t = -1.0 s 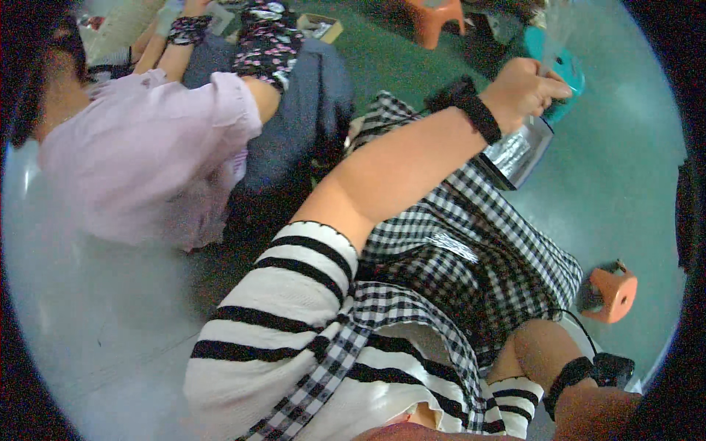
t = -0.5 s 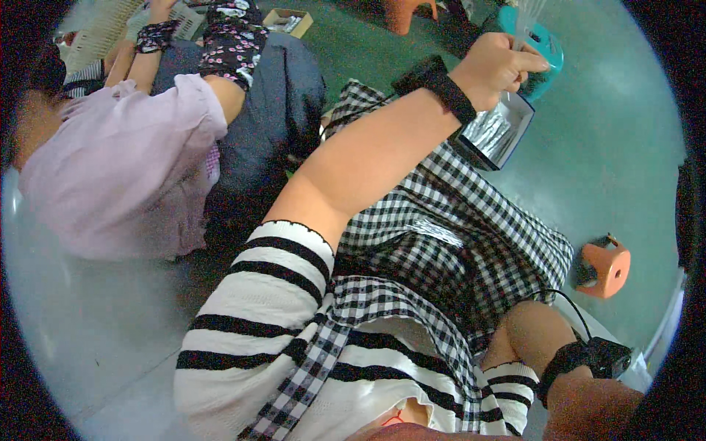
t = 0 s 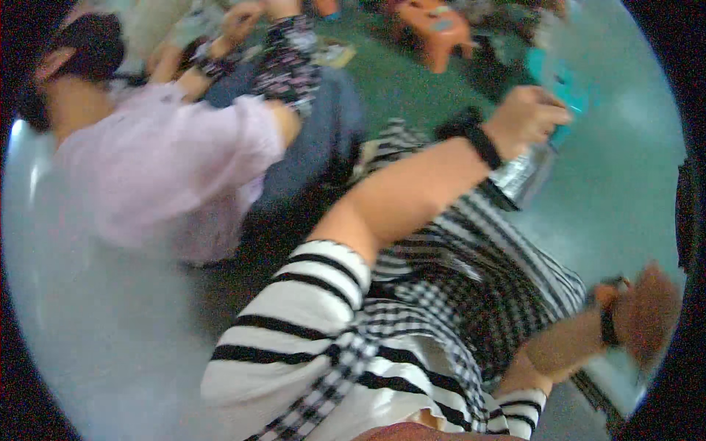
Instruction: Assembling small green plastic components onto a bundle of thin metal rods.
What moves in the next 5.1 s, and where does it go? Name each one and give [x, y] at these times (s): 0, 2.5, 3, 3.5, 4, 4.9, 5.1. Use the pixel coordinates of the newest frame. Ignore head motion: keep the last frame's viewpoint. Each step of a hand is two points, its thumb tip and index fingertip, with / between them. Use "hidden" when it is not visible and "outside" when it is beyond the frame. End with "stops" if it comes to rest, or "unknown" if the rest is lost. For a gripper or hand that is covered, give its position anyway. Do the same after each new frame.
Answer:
bundle of thin metal rods: [547, 71] [529, 58] [515, 46] [513, 49] [538, 69] [556, 91] [558, 98]
small green component with wire loop: hidden hidden hidden hidden [562, 126] [577, 135] [580, 137]
left hand: [571, 125]/[572, 125] [563, 103]/[559, 101] [549, 90]/[545, 85] [539, 89]/[538, 78] [561, 107]/[559, 106] [570, 131]/[567, 133] [569, 130]/[568, 135]

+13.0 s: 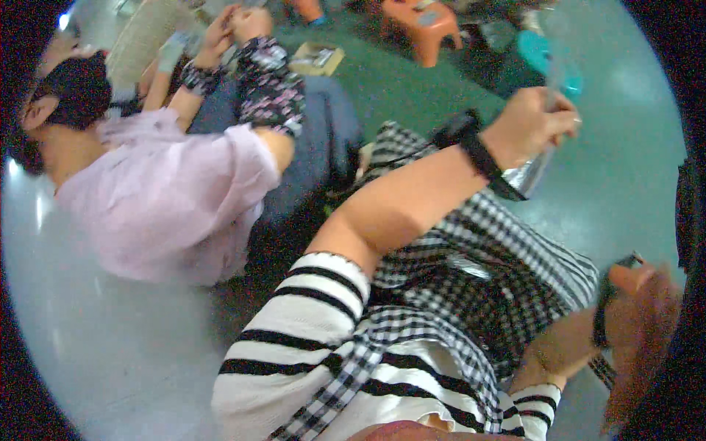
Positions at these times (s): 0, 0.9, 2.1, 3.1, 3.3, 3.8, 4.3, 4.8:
bundle of thin metal rods: [552, 90] [507, 62] [519, 59] [505, 32] [509, 46] [507, 49] [506, 51] [500, 49]
left hand: [577, 121]/[577, 125] [571, 117]/[573, 110] [566, 94]/[573, 106] [537, 77]/[539, 89] [540, 80]/[541, 89] [542, 77]/[544, 95] [544, 89]/[545, 100] [528, 75]/[530, 84]

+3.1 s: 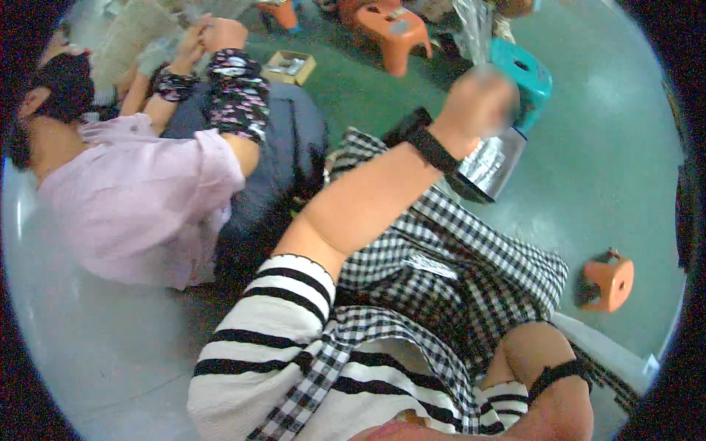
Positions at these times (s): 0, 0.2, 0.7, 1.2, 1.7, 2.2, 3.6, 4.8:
bundle of thin metal rods: [478, 40] [480, 53] [479, 55] [477, 58] [470, 56] [470, 54] [612, 168] [575, 131]
small green component with wire loop: hidden hidden hidden hidden hidden hidden [536, 152] [537, 127]
left hand: [507, 82]/[509, 94] [510, 85]/[511, 94] [512, 81]/[514, 99] [513, 93]/[515, 104] [498, 80]/[500, 88] [496, 79]/[498, 90] [531, 152]/[533, 156] [529, 125]/[530, 128]

